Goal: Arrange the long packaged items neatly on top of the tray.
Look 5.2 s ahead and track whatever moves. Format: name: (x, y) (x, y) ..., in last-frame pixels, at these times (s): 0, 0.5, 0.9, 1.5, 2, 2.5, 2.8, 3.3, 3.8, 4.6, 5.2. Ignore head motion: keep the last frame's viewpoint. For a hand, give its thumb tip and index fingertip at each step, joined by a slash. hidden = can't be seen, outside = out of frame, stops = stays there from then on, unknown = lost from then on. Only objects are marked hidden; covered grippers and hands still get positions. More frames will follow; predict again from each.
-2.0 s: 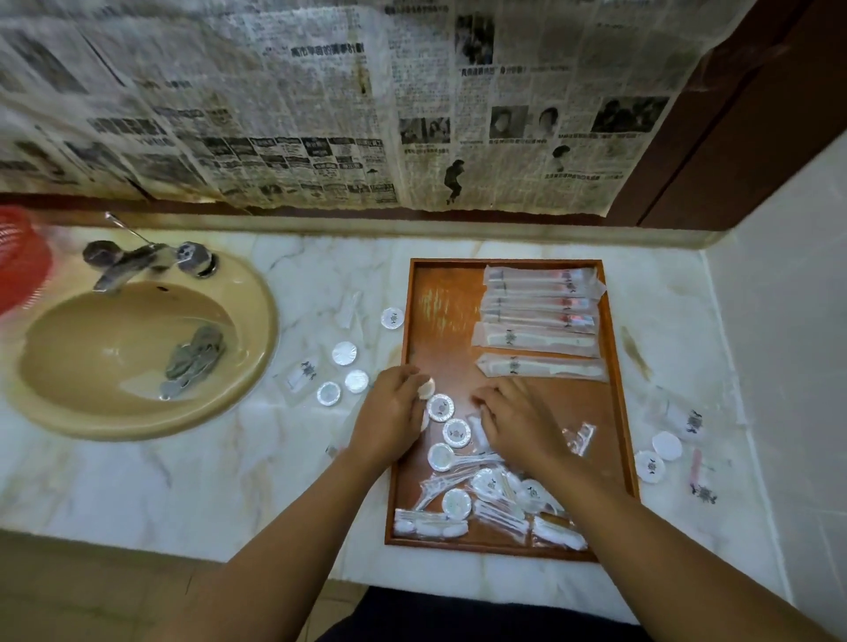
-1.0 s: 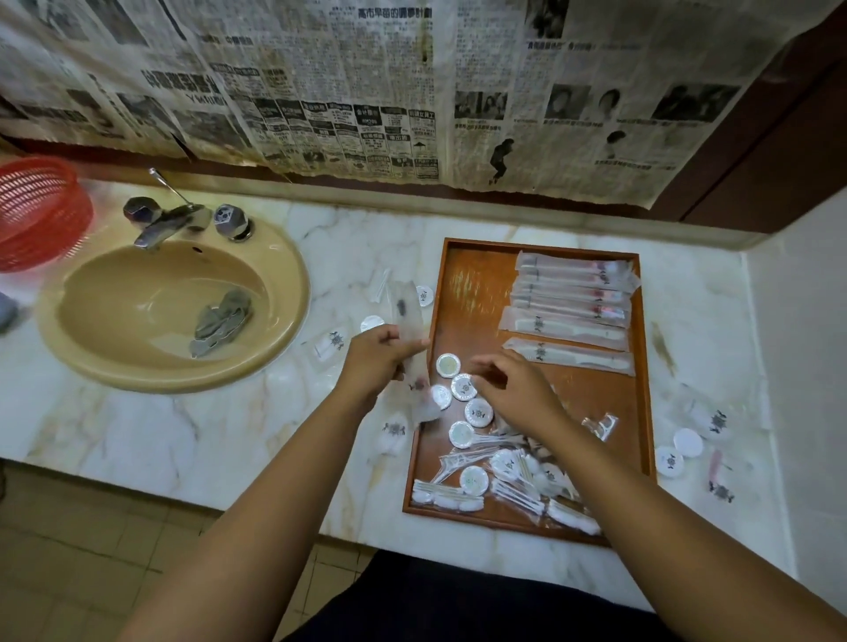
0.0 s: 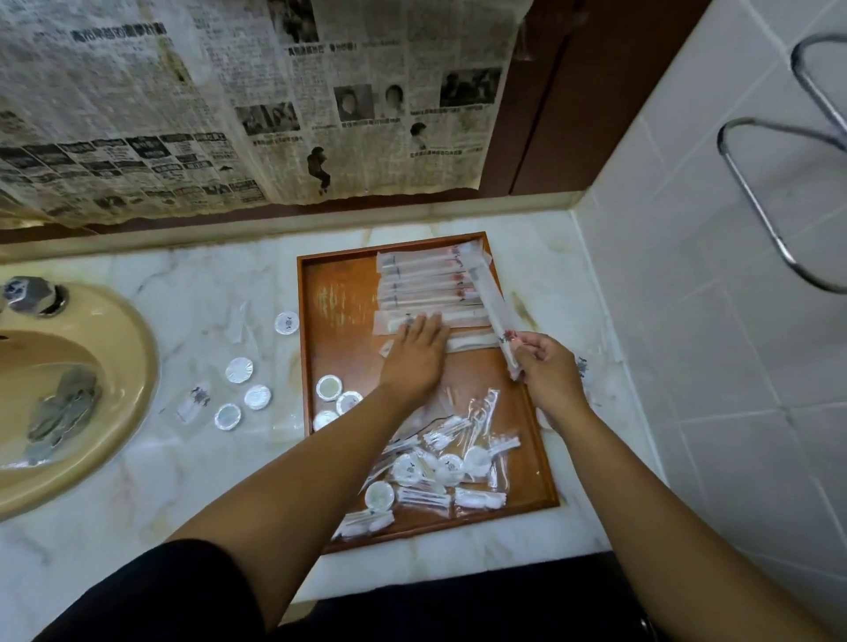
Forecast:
wrapped toothbrush with red end: (492, 307) (493, 319) (472, 338) (439, 323) (432, 325) (430, 323) (430, 324) (428, 319) (428, 320) (430, 322) (439, 320)
wrapped white comb: (437, 319) (441, 359) (450, 371) (441, 371) stops
wrapped white comb: (457, 342) (460, 385) (464, 396) (448, 396) stops
left hand: (439, 345)/(444, 319) (433, 396)/(450, 356) (445, 381)/(443, 358) (408, 329)/(400, 324) (394, 330)/(384, 321) (391, 327)/(385, 329) (394, 329)/(386, 329) (388, 326)/(388, 325) (383, 326)/(382, 325) (389, 330)/(390, 327) (394, 327)/(388, 331)
right hand: (516, 339)/(511, 334) (519, 345)/(513, 340) (508, 351)/(501, 347) (485, 315)/(484, 307) (480, 319)/(478, 307) (466, 332)/(464, 328) (470, 329)/(468, 324) (473, 319)/(470, 319) (476, 325)/(471, 317) (482, 322)/(479, 316) (490, 323)/(492, 323)

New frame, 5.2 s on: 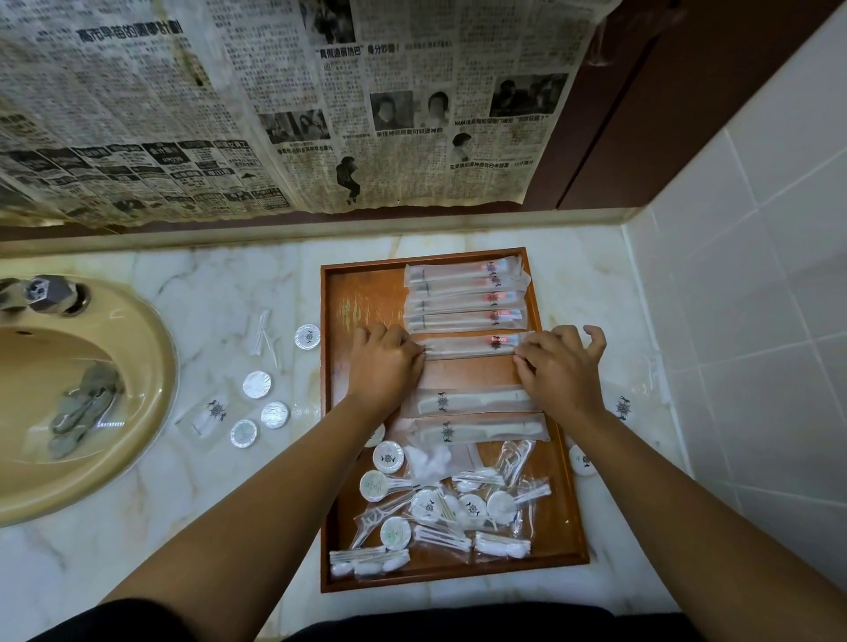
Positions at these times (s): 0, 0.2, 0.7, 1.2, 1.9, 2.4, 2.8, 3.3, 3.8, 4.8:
left hand: (420, 351)/(413, 354) (419, 353)/(415, 354) (418, 353)/(414, 347) (420, 354)/(411, 345) (419, 349)/(413, 346) (422, 348)/(419, 349) (428, 351)/(424, 350) (435, 338)/(416, 310) (436, 328)/(423, 290) (427, 428)/(435, 405)
right hand: (524, 353)/(526, 352) (522, 365)/(525, 362) (517, 354)/(519, 351) (512, 345)/(515, 342) (509, 339)/(507, 342) (508, 347)/(513, 344) (506, 371)/(522, 353) (486, 344)/(495, 304) (463, 306)/(493, 267) (504, 430)/(494, 404)

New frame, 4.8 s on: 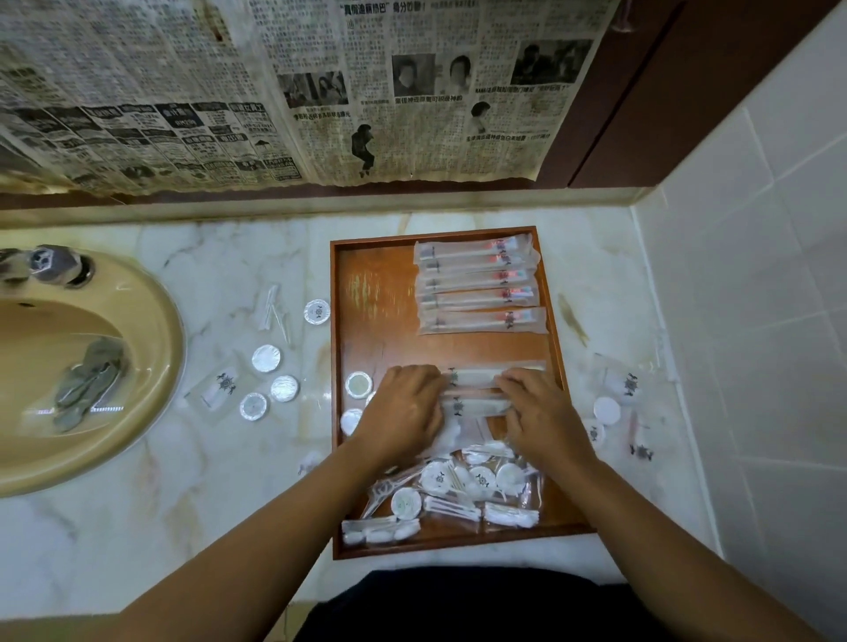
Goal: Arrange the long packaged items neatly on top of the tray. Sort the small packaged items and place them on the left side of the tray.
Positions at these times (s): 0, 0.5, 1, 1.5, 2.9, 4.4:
wrapped white comb: (479, 376) (480, 351) (473, 340) stops
wrapped white comb: (476, 405) (476, 405) (472, 391) (462, 373) stops
thin clear cotton swab packet: (451, 508) (451, 508) (451, 508) (451, 508) (414, 437) (352, 267)
white cotton swab packet: (511, 516) (511, 516) (511, 516) (511, 516) (518, 442) (387, 260)
left hand: (439, 402)/(446, 379) (449, 390)/(443, 355) (430, 427)/(415, 396) (458, 457)/(458, 416) (399, 452)/(405, 439) (354, 281)/(345, 267)
right hand: (514, 405)/(504, 380) (509, 387)/(505, 361) (513, 412)/(508, 397) (533, 451)/(508, 417) (528, 476)/(526, 451) (392, 264)/(397, 262)

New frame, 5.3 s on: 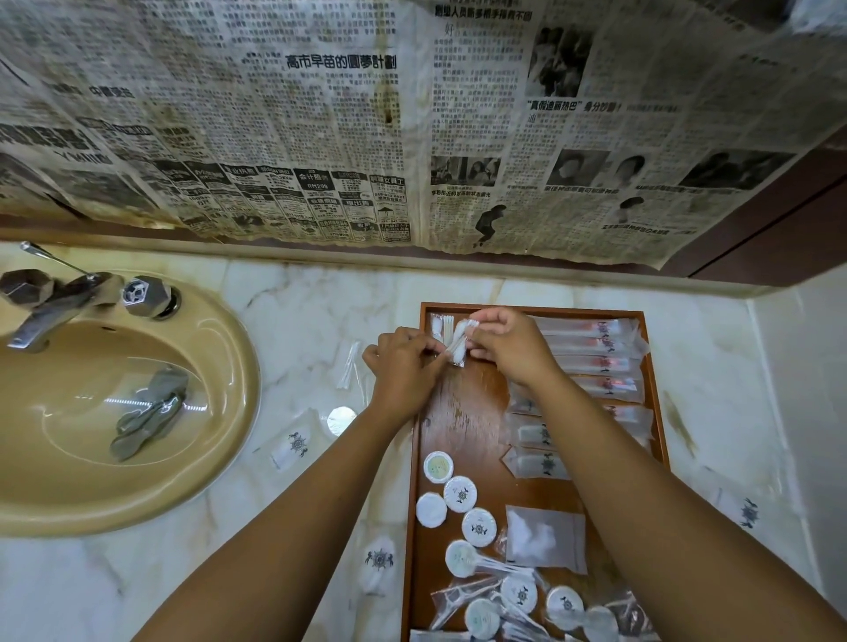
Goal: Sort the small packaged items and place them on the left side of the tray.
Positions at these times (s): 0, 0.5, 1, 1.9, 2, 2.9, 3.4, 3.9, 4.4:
left hand: (447, 351)/(444, 348) (441, 344)/(445, 351) (451, 354)/(452, 352) (455, 356)/(460, 354) (460, 356)/(465, 355) (456, 359)/(458, 353) (457, 368)/(457, 351) (452, 352)/(448, 343) (463, 356)/(454, 350)
right hand: (469, 334)/(471, 321) (461, 357)/(466, 337) (463, 351)/(467, 337) (465, 350)/(462, 352) (471, 348)/(464, 351) (460, 349)/(460, 354) (466, 356)/(468, 344) (463, 362)/(462, 353) (471, 354)/(468, 345)

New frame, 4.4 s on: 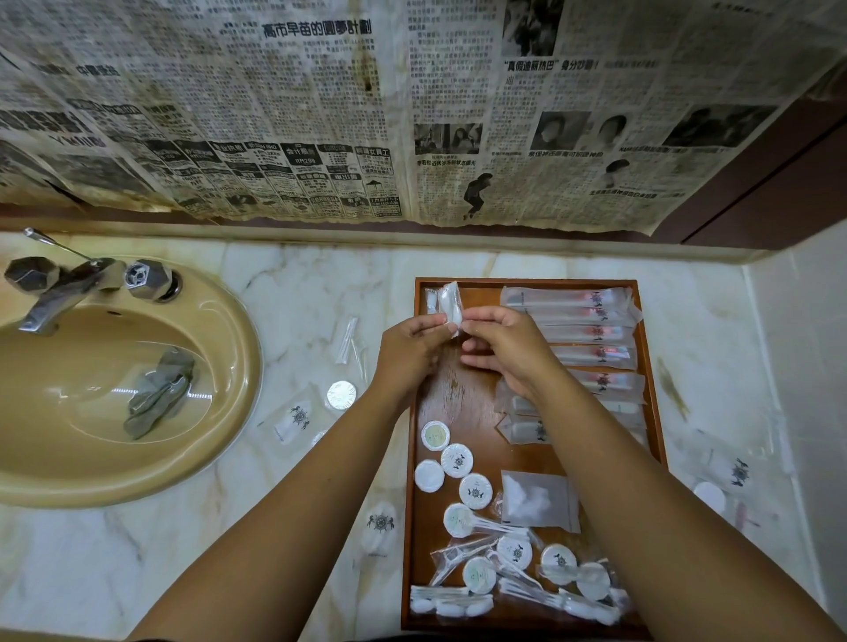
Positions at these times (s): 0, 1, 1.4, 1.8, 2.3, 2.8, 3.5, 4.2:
white cotton swab packet: (450, 306) (455, 322) (452, 325) (458, 329) (460, 337) (453, 330) (458, 329) (455, 342)
left hand: (455, 327)/(447, 321) (449, 331)/(454, 323) (449, 310)/(454, 320) (454, 315)/(447, 319) (455, 318)/(454, 316) (444, 315)/(448, 313) (448, 322)/(446, 305) (449, 330)/(441, 320)
right hand: (464, 324)/(461, 317) (466, 331)/(452, 324) (457, 330)/(458, 323) (460, 340)/(458, 326) (458, 352)/(454, 341) (453, 354)/(457, 336) (454, 337)/(456, 333) (443, 353)/(456, 337)

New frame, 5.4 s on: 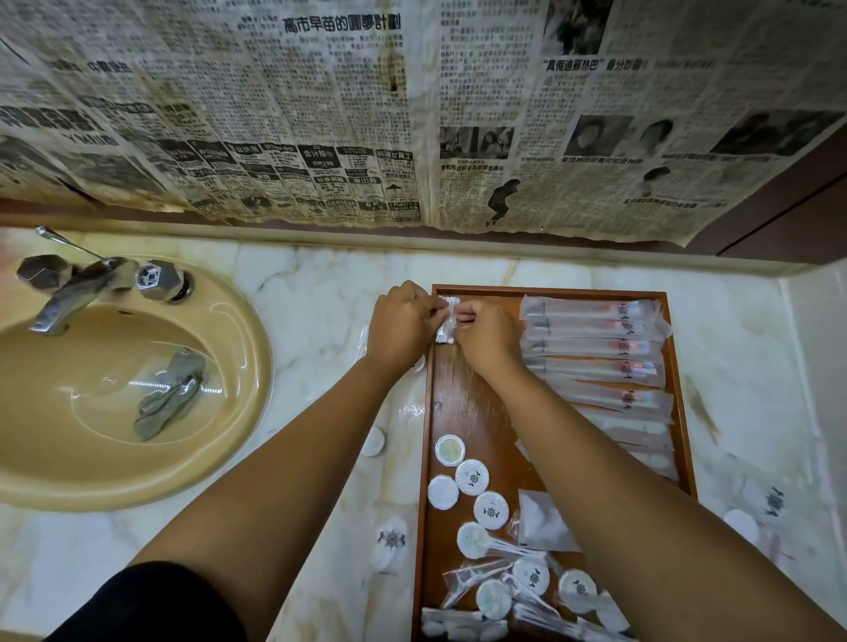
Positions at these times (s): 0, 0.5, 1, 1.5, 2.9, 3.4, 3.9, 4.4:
frosted cotton ball pouch: (548, 522) (548, 522) (544, 525) (494, 458) (458, 381) stops
round soap with greenish centre: (450, 450) (450, 450) (450, 450) hidden hidden (465, 539) (463, 551) (463, 551)
white round soap with logo: (472, 477) (472, 477) (472, 477) (472, 477) (487, 518) (495, 540) (498, 558) (498, 558)
white round soap with logo: (491, 510) (491, 510) (491, 510) (491, 510) (513, 537) (516, 559) (534, 569) (534, 569)
pale round wrapped soap: (474, 540) (474, 540) (474, 540) (474, 540) (474, 540) (481, 570) (488, 596) (488, 596)
left hand: (441, 315)/(438, 306) (443, 337)/(443, 319) (449, 426)/(446, 387) (485, 470)/(485, 443) (439, 535)/(457, 497) (443, 561)/(464, 533) (421, 545)/(435, 519) (300, 457)/(303, 432)
right hand: (456, 330)/(458, 308) (490, 355)/(492, 333) (557, 560)/(535, 508) (521, 455)/(489, 424) (540, 523)/(485, 496) (541, 550)/(492, 515) (480, 509)/(473, 495) (399, 366)/(356, 344)

